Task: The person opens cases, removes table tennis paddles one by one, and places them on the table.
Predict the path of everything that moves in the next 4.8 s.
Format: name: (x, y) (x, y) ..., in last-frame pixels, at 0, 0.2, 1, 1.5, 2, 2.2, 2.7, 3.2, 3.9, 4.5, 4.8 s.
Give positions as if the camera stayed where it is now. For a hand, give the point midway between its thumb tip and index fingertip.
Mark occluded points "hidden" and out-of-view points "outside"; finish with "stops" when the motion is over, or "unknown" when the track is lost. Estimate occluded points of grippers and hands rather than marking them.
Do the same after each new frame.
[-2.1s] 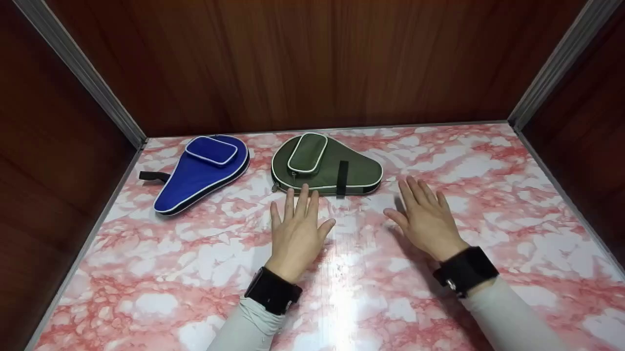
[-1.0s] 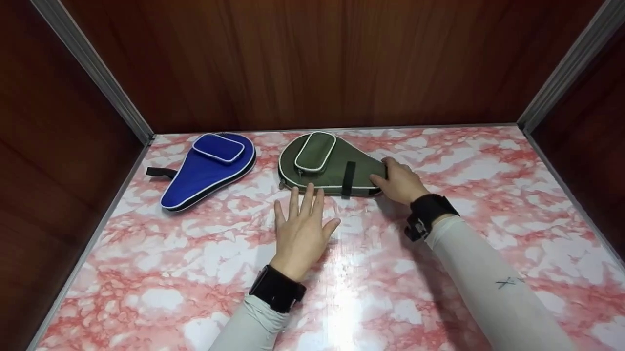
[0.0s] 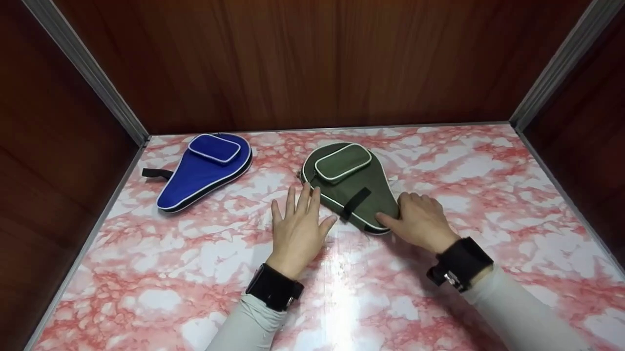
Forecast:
green paddle case: (349, 183) (350, 189) (352, 196) (351, 195) (350, 197) (349, 201) (342, 207) (337, 207) (334, 216) stops
left hand: (330, 199) (332, 200) (357, 196) (386, 208) (361, 216) (344, 216) (322, 211) (369, 198) (357, 216) (348, 224) (349, 224)
right hand: (395, 213) (395, 219) (395, 213) (409, 196) (408, 197) (405, 198) (400, 200) (397, 202) (395, 205) (389, 210) (388, 215)

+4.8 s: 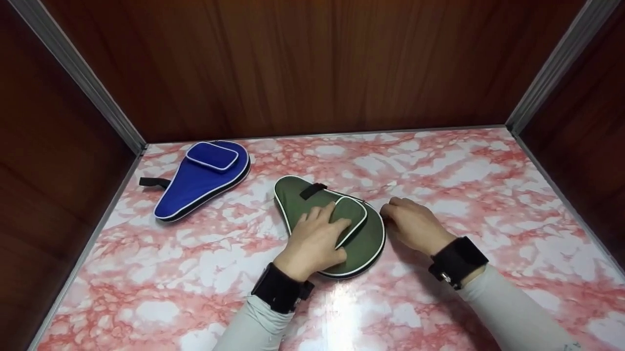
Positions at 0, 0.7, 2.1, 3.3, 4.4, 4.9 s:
right hand: (388, 220) (395, 223) (394, 252) (392, 251) (411, 223) (412, 234)

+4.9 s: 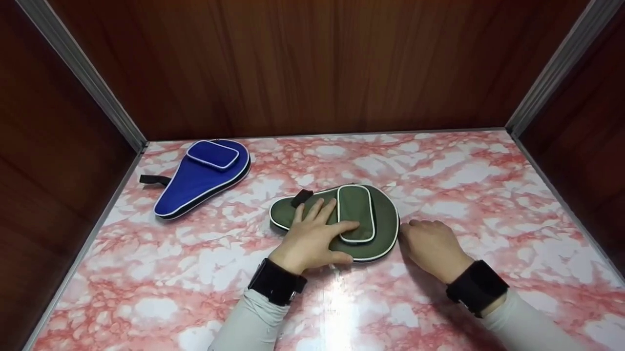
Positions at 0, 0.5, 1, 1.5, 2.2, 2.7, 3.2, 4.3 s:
green paddle case: (340, 221) (340, 221) (340, 222) (342, 217) (344, 209) stops
left hand: (359, 239) (359, 239) (359, 238) (353, 228) (351, 223) unknown
right hand: (411, 234) (403, 243) (399, 251) (408, 240) (410, 217) (408, 223) (401, 232) (388, 245)

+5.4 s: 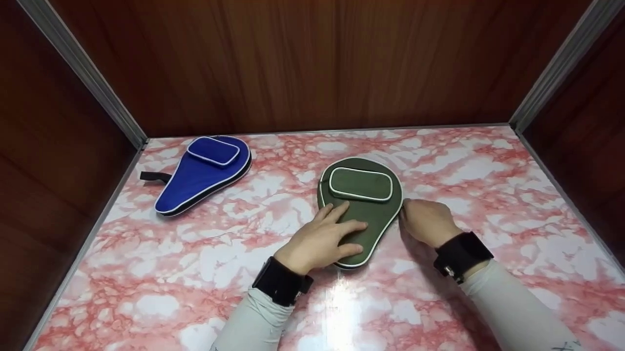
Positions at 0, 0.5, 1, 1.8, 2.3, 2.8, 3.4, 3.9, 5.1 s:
green paddle case: (358, 207) (358, 207) (358, 206) (359, 206) (355, 207) (350, 207) (349, 207) (350, 206) (337, 211)
right hand: (410, 212) (405, 216) (396, 229) (387, 243) (389, 240) (399, 230) (399, 236) (402, 247) (410, 237)

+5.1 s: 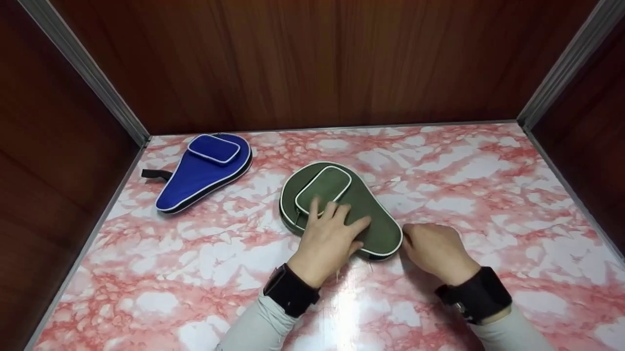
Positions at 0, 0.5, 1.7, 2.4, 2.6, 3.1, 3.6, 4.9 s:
right hand: (411, 237) (413, 234) (392, 259) (390, 259) (398, 245) (409, 234) (406, 213) (410, 204)

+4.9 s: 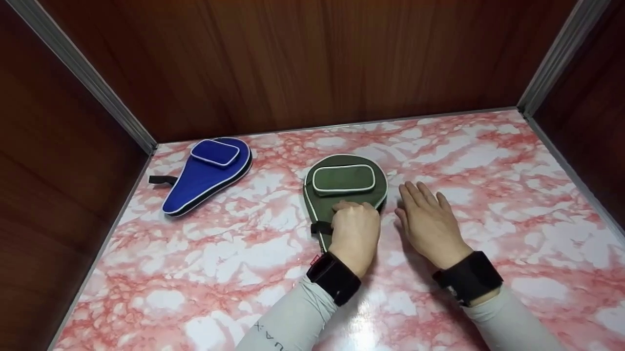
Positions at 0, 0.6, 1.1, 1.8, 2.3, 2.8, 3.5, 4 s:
green paddle case: (344, 204) (342, 202) (341, 200) (334, 201) (335, 196) (330, 196) (312, 200) (313, 200)
red table tennis paddle: hidden (350, 192) (350, 192) (350, 192) (350, 192) (350, 192) (309, 195) (320, 191)
left hand: (366, 206) (357, 205) (337, 209) (305, 212) (314, 208) (308, 214) (278, 195) (280, 198)
right hand: (404, 196) (403, 196) (402, 197) (404, 197) (402, 198) (392, 196) (358, 221) (365, 222)

